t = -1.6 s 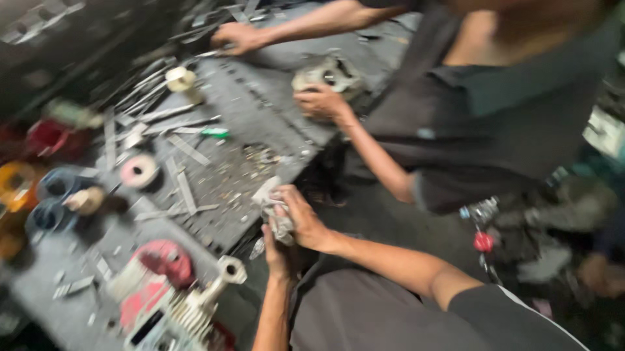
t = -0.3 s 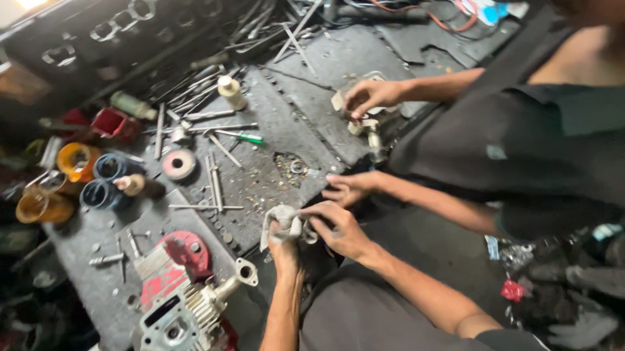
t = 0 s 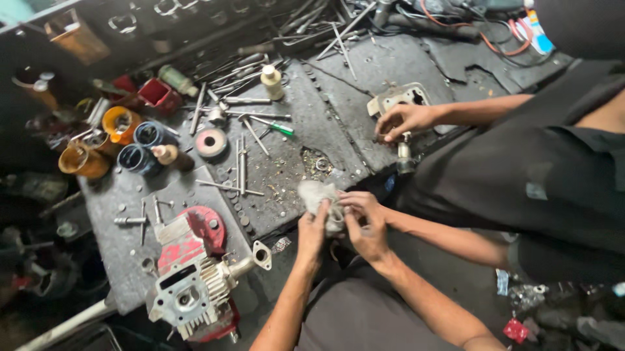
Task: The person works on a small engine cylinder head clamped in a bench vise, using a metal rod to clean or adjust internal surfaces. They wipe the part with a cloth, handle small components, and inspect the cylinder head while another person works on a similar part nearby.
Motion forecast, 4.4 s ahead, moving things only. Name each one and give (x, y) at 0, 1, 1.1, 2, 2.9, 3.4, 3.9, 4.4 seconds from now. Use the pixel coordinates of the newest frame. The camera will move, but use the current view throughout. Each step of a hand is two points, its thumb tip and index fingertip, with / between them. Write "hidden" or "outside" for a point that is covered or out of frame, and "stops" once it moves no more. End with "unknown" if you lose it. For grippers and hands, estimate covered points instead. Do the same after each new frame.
grey cloth rag: (321, 202) (231, 113) stops
left hand: (324, 205)/(330, 204) (287, 269)/(278, 266) (262, 272)/(254, 268) (245, 250)/(255, 233) (229, 255)/(236, 230) (235, 258)/(241, 236) (250, 256)/(255, 235) (252, 250)/(257, 232)
right hand: (347, 211)/(344, 204) (300, 210)/(295, 208) (279, 213)/(274, 210) (223, 244)/(222, 214) (224, 248)/(218, 219) (229, 243)/(228, 213) (223, 226)/(223, 199) (228, 240)/(223, 214)

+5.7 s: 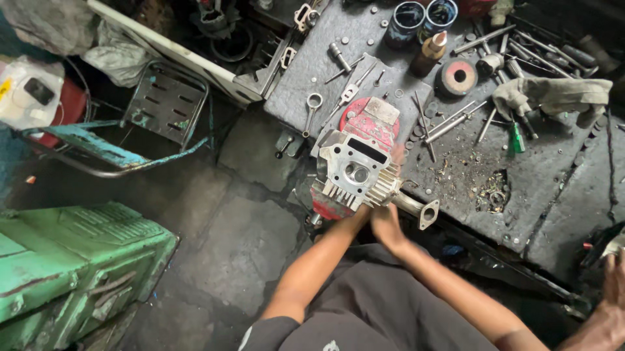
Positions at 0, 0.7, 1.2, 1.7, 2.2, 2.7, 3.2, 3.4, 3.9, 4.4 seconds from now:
left hand: (374, 182)/(386, 177) (373, 189)/(386, 183) (379, 184)/(390, 178) (381, 186)/(393, 181) (386, 188)/(396, 186) (386, 189)/(396, 184) (390, 189)/(400, 183) (386, 180)/(397, 175) (359, 222)/(365, 212) (328, 240)/(329, 233)
right hand: (378, 181)/(382, 161) (391, 154)/(416, 139) (394, 162)/(417, 143) (378, 185)/(383, 166) (385, 174)/(404, 154) (404, 161)/(428, 145) (406, 167)/(410, 154) (392, 181)/(390, 170) (382, 198)/(390, 183) (373, 203)/(378, 195)

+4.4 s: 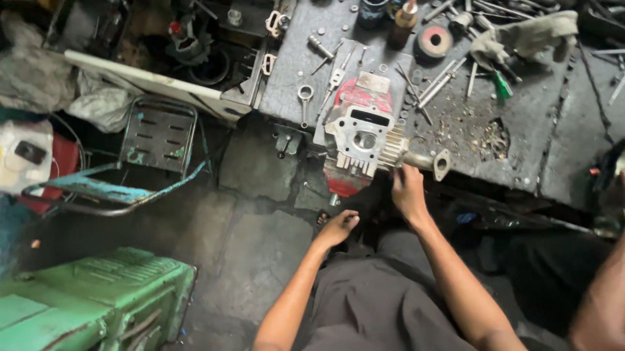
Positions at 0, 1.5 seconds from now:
left hand: (356, 219)/(354, 213) (319, 331)/(318, 327)
right hand: (395, 166)/(398, 158) (325, 269)/(325, 265)

